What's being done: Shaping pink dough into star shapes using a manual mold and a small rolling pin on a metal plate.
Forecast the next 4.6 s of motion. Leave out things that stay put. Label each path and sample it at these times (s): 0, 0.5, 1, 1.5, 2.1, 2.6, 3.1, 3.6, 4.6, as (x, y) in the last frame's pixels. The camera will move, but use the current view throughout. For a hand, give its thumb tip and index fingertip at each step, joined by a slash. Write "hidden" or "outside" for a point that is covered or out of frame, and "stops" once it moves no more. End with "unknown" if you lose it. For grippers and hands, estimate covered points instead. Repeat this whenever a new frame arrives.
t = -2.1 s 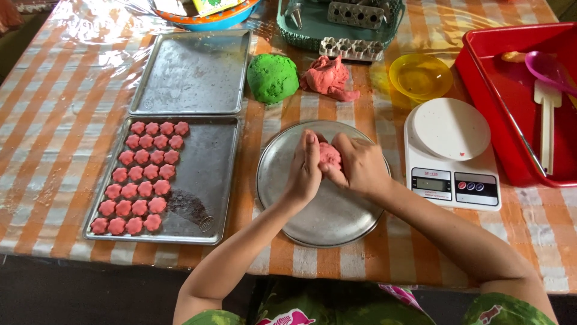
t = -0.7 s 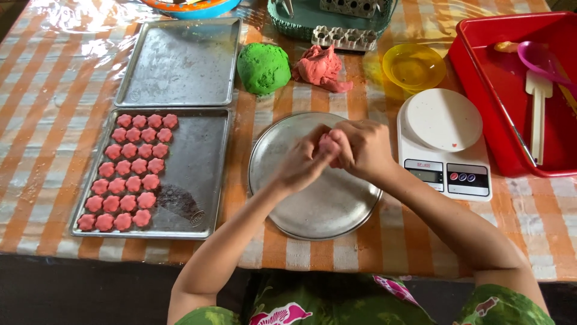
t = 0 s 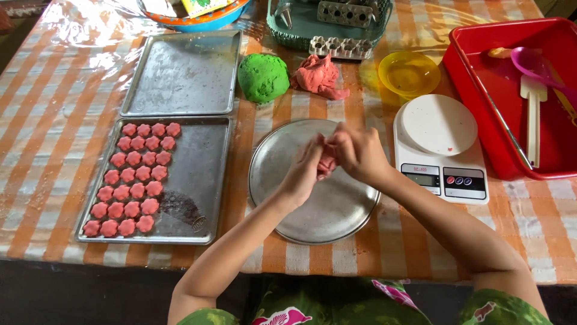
pink dough ball: (326, 160) (322, 171) (307, 161) (305, 151) (305, 162) (297, 157) (297, 162) (311, 166) (314, 140)
left hand: (321, 136)/(329, 160) (319, 152)/(335, 162) (293, 124)/(319, 156) (276, 123)/(298, 139) (288, 123)/(300, 143) (279, 120)/(286, 138) (282, 120)/(299, 128) (308, 143)/(308, 130) (306, 128)/(321, 128)
right hand: (336, 137)/(334, 148) (320, 149)/(307, 123) (331, 137)/(312, 125) (305, 159)/(306, 130) (318, 130)/(317, 140) (317, 91)/(339, 75) (294, 149)/(284, 138) (294, 167)/(302, 172) (314, 152)/(305, 108)

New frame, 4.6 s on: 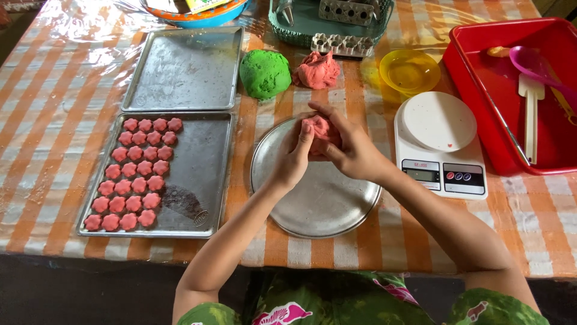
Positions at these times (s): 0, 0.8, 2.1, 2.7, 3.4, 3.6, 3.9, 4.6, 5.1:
pink dough ball: (318, 134) (315, 121) (322, 123) (311, 145) (323, 157) (324, 161) (313, 164) (322, 141) (320, 150)
left hand: (311, 122)/(325, 122) (312, 126)/(315, 103) (324, 157)/(319, 107) (315, 123)/(326, 141) (305, 127)/(329, 155) (308, 131)/(330, 142) (290, 127)/(297, 103) (340, 147)/(339, 140) (358, 170)/(349, 117)
right hand: (318, 146)/(310, 102) (325, 136)/(314, 119) (311, 124)/(302, 131) (311, 132)/(312, 124) (327, 118)/(335, 149) (321, 118)/(329, 150) (305, 134)/(299, 139) (316, 118)/(321, 124) (306, 136)/(321, 157)

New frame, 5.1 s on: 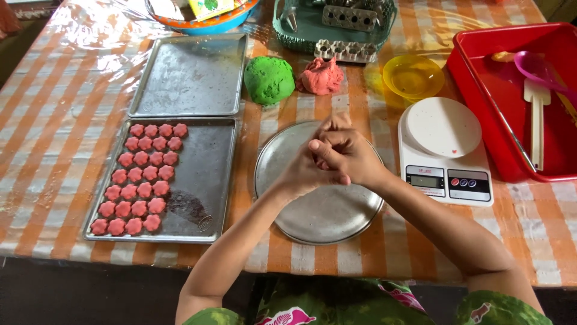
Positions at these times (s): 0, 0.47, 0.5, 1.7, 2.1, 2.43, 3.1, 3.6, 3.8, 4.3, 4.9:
pink dough ball: (325, 158) (321, 156) (321, 155) (305, 161) (315, 164) (314, 149) (317, 153) (313, 163) (324, 154) (323, 150) (322, 145)
left hand: (363, 178)/(353, 125) (327, 139)/(338, 150) (326, 138)/(336, 151) (283, 125)/(301, 111) (297, 136)/(334, 130) (300, 137)/(319, 115) (312, 135)/(322, 141) (300, 133)/(317, 116) (334, 143)/(330, 118) (300, 124)/(317, 137) (319, 127)/(326, 149)
right hand: (311, 143)/(326, 164) (344, 110)/(329, 126) (340, 113)/(327, 129) (309, 154)/(296, 144) (310, 154)/(311, 167) (323, 133)/(310, 141) (311, 143)/(305, 108) (317, 151)/(309, 163) (340, 127)/(321, 127) (298, 163)/(298, 130) (323, 126)/(308, 123)

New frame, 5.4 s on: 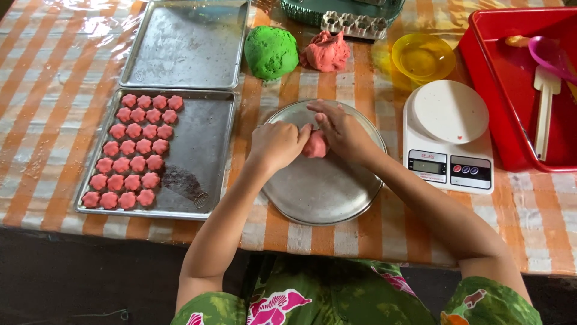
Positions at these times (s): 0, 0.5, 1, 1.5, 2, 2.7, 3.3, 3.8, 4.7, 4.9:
pink dough ball: (314, 144) (314, 143) (324, 132) (332, 118) (349, 121) (323, 136) (319, 138) stops
steel rolling pin: (511, 110) (511, 110) (511, 110) (511, 110) (511, 110) (511, 110) (511, 110) (442, 116) (319, 126) (315, 125)
left hand: (308, 129)/(290, 143) (307, 195)/(283, 135) (303, 194)/(281, 132) (305, 192)/(281, 135) (304, 191)/(281, 133) (305, 189)/(281, 134) (303, 191)/(281, 137) (303, 181)/(284, 130) (299, 130)/(287, 92) (293, 137)/(284, 117)
right hand: (315, 113)/(309, 105) (277, 123)/(280, 88) (300, 104)/(307, 76) (307, 86)/(317, 57) (340, 100)/(349, 71) (291, 123)/(291, 95) (276, 137)/(270, 104) (539, 101)/(527, 99) (363, 136)/(359, 117) (349, 132)/(351, 119)

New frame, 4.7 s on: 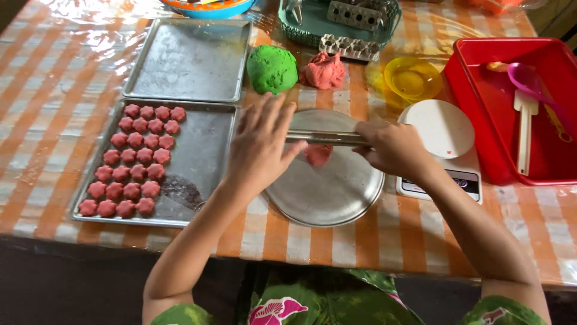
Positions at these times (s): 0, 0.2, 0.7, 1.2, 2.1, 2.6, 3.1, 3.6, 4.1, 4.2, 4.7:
pink dough ball: (316, 152) (316, 152) (316, 152) (322, 146) (322, 129) (323, 141) (323, 141) (323, 141) (324, 146) (323, 145) (338, 99)
steel rolling pin: (323, 138) (318, 138) (320, 155) (321, 149) (323, 121) (323, 131) (326, 145) (328, 161) (328, 178) stops
left hand: (303, 142)/(294, 106) (296, 148)/(287, 130) (294, 172)/(295, 143) (319, 158)/(297, 134) (285, 102)/(291, 109) (302, 109)/(301, 111) (307, 136)/(301, 116) (307, 175)/(303, 142) (322, 141)/(325, 115) (323, 139)/(326, 116) (331, 106)/(335, 99)
right hand: (363, 149)/(358, 132) (349, 146)/(351, 133) (350, 171)/(346, 147) (338, 150)/(341, 127) (337, 100)/(336, 98) (334, 113)/(337, 108) (335, 145)/(342, 122) (341, 182)/(346, 147) (358, 179)/(349, 171) (358, 178)/(349, 171) (364, 177)/(346, 164)

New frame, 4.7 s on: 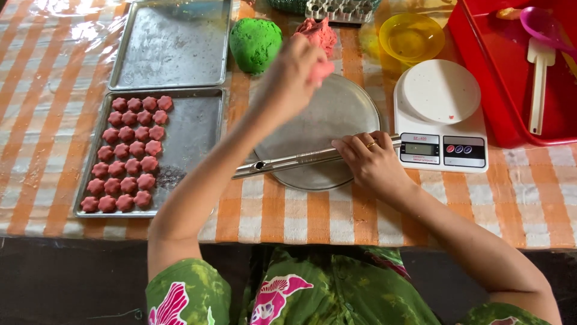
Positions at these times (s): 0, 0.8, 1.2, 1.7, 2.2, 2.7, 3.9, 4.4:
pink dough ball: (317, 70) (306, 125) stops
steel rolling pin: (314, 157) (315, 101) (311, 97) (310, 114) (312, 129) (312, 144) (310, 105) (312, 120)
left hand: (314, 79)/(318, 70) (308, 105)/(291, 96) (302, 60)/(288, 79) (305, 96)/(297, 90) (320, 154)/(297, 106) (322, 202)/(300, 138) (288, 63)/(283, 39) (294, 103)/(288, 90)
right hand: (356, 151)/(336, 140) (338, 109)/(341, 96) (326, 65)/(327, 54) (321, 95)/(322, 77) (323, 131)/(325, 101) (330, 170)/(330, 131) (322, 53)/(329, 25) (323, 89)/(325, 69)

